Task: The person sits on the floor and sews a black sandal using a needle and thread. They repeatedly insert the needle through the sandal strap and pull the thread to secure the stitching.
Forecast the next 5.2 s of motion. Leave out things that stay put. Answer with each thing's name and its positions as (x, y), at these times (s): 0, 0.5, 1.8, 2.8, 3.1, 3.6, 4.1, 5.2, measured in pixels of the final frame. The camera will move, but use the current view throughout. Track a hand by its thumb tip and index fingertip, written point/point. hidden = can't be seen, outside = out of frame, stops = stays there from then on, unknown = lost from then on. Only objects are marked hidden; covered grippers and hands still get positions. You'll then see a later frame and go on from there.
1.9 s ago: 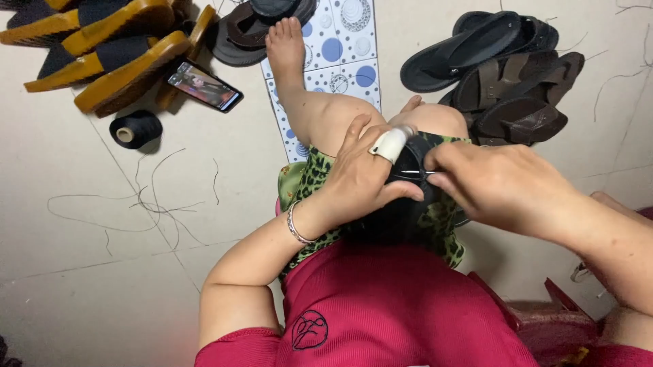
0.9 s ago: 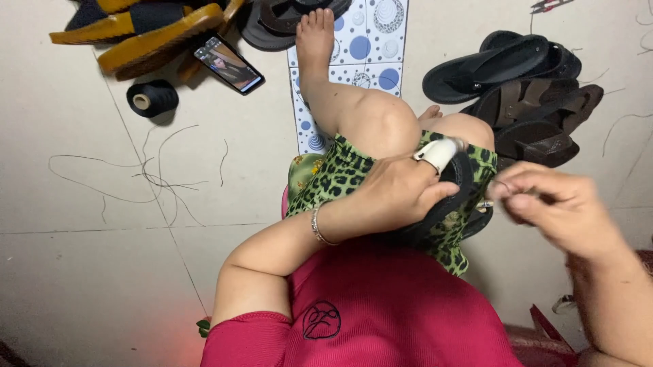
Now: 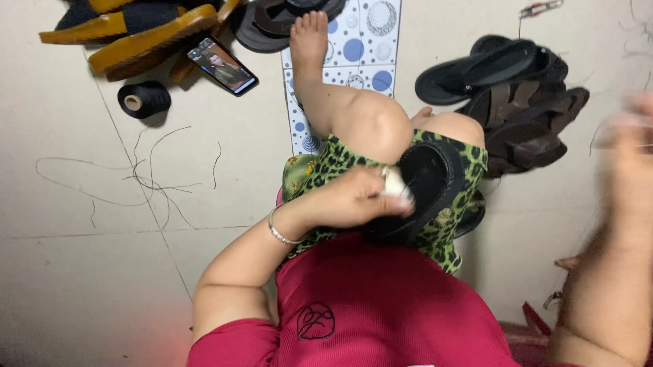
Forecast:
black sandal with stitched edge: (420, 190) (420, 190) (424, 182) (422, 162) (422, 162) (437, 162) (440, 161) (423, 157)
metal sewing awl needle: (641, 138) (468, 182) hidden (485, 185) (490, 191) (456, 181) (444, 174) (455, 186)
left hand: (406, 209)/(403, 213) (322, 52)/(355, 72) (395, 174)/(382, 137) (280, 152)/(270, 153) (374, 178)/(357, 141) (434, 200)/(445, 129) (447, 197)/(442, 127) (440, 205)/(427, 199)
right hand: (621, 123)/(627, 101) (519, 177)/(496, 213) (464, 161)/(479, 116) (453, 173)/(476, 133) (497, 198)/(502, 161) (474, 205)/(457, 179) (458, 192)/(462, 173) (450, 190)/(457, 174)

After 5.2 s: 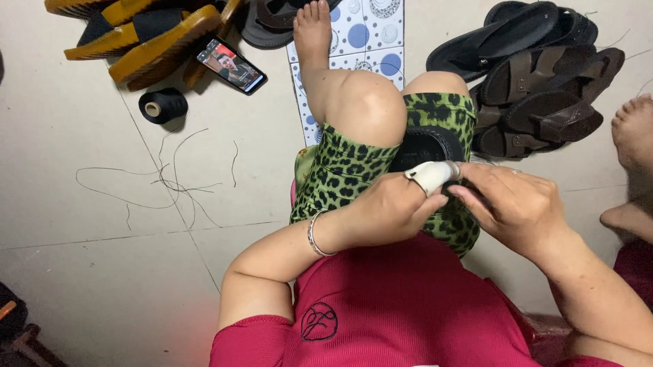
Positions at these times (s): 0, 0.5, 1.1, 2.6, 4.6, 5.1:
black sandal with stitched edge: (424, 151) (424, 151) (426, 153) (430, 155) (437, 157) (437, 157)
metal sewing awl needle: (459, 181) (446, 174) (451, 175) (496, 196) (542, 192) (455, 184)
black stitching thread: hidden hidden hidden (451, 179) (370, 141) (411, 176)
left hand: (443, 201)/(430, 196) (413, 230)/(428, 210) (438, 188)/(424, 180) (421, 143)/(423, 122) (460, 206)/(458, 162) (291, 112)/(281, 101)
right hand: (454, 186)/(460, 169) (454, 183)/(459, 165) (463, 186)/(459, 169) (465, 192)/(464, 182) (497, 189)/(490, 179) (482, 207)/(459, 179)

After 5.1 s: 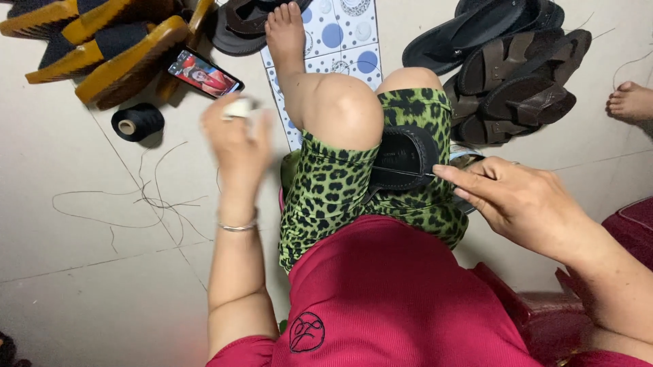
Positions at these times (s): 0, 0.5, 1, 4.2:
black sandal with stitched edge: (401, 158) (419, 157) (406, 157) (406, 157)
metal sewing awl needle: (437, 175) (440, 171) (434, 169) (482, 164)
black stitching thread: (393, 171) hidden hidden (273, 136)
left hand: (266, 116)/(254, 107) (432, 193)/(419, 128) (424, 211)/(428, 196) (231, 116)/(231, 130)
right hand: (465, 196)/(440, 170) (468, 188)/(448, 170) (449, 180)/(454, 161) (492, 182)/(481, 141)

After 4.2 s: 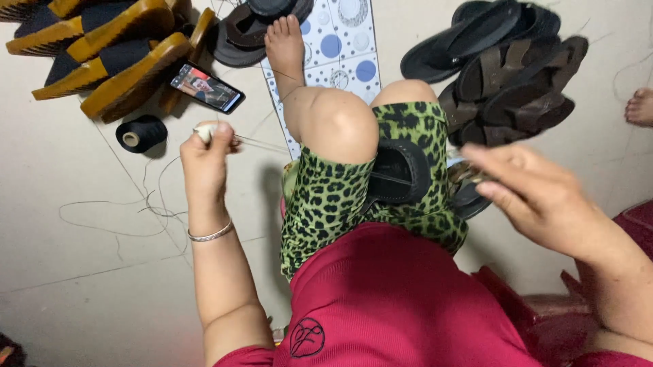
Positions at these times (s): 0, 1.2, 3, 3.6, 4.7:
black sandal with stitched edge: (396, 171) (404, 163) (390, 165) (390, 165) (390, 110)
metal sewing awl needle: (471, 171) (427, 170) (632, 88) (490, 179) (445, 157)
black stitching thread: (267, 146) hidden hidden (379, 170) hidden
left hand: (225, 127)/(225, 140) (406, 184)/(397, 149) (363, 197)/(358, 206) (257, 102)/(294, 114) (319, 146)/(292, 122)
right hand: (483, 189)/(470, 150) (439, 180)/(441, 159) (585, 79)/(583, 57) (486, 166)/(460, 207) (427, 134)/(446, 99)

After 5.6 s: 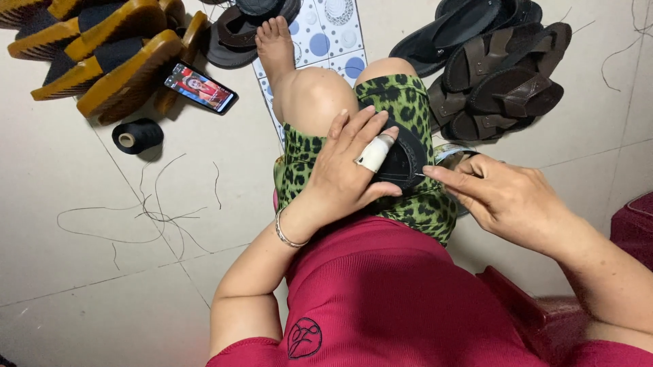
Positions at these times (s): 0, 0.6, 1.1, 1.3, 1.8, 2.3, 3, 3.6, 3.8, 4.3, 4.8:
black sandal with stitched edge: (400, 160) (399, 152) (401, 154) (401, 154) (399, 152) (372, 148) (387, 143) (398, 156) (398, 148) (397, 149) (390, 149)
metal sewing awl needle: (426, 175) (428, 177) (428, 177) (429, 176) (410, 166) (417, 168) (426, 170) (497, 183) (471, 207) (476, 176) (444, 183)
black stitching thread: hidden hidden hidden hidden hidden hidden hidden (457, 173) (447, 177) (423, 186) (405, 185)
left hand: (405, 190)/(393, 129) (411, 188)/(400, 125) (411, 190)/(400, 124) (412, 188)/(399, 123) (413, 185)/(394, 116) (407, 206)/(415, 190) (395, 179)/(404, 153) (391, 165)/(389, 140) (401, 168)/(406, 139) (387, 156)/(383, 143) (405, 186)/(411, 167)
right hand: (456, 192)/(429, 170) (465, 190)/(432, 175) (465, 189)/(434, 173) (465, 191)/(433, 172) (423, 173)/(427, 157) (440, 180)/(440, 158) (438, 178)/(437, 157) (503, 192)/(486, 157) (469, 185)/(463, 202) (444, 182)/(438, 192) (442, 162)/(434, 168)

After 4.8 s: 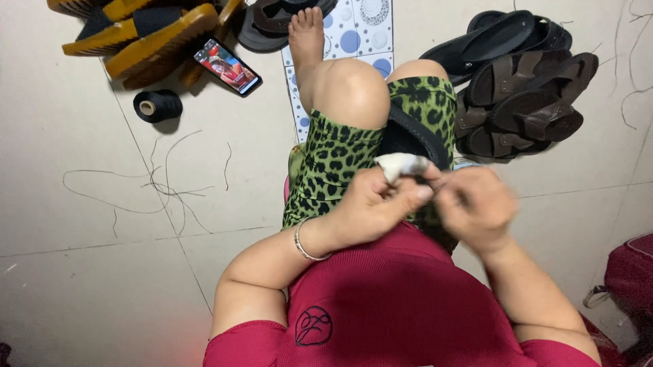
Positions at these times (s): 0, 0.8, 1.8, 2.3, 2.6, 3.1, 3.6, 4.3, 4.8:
black sandal with stitched edge: (416, 143) (416, 143) (416, 143) (427, 155) (420, 159) (419, 157) (425, 160) (418, 145) (418, 145)
metal sewing awl needle: (459, 196) hidden (443, 188) (446, 190) (434, 184) (441, 181) (508, 198) (450, 203) hidden
black stitching thread: (422, 192) (392, 185) (401, 177) hidden hidden hidden hidden (422, 188) (409, 184)
left hand: (426, 192)/(433, 174) (283, 111)/(321, 119) (357, 144)/(334, 113) (432, 199)/(423, 144) (431, 196)/(421, 141) (415, 178)/(423, 167) (429, 182)/(435, 144) (415, 183)/(428, 170) (386, 204)/(364, 206)
right hand: (460, 175)/(451, 180) (484, 216)/(465, 236) (470, 208)/(447, 184) (480, 213)/(451, 188) (443, 196)/(455, 184) (454, 189)/(453, 176) (491, 208)/(481, 193) (428, 195)/(423, 187) unknown

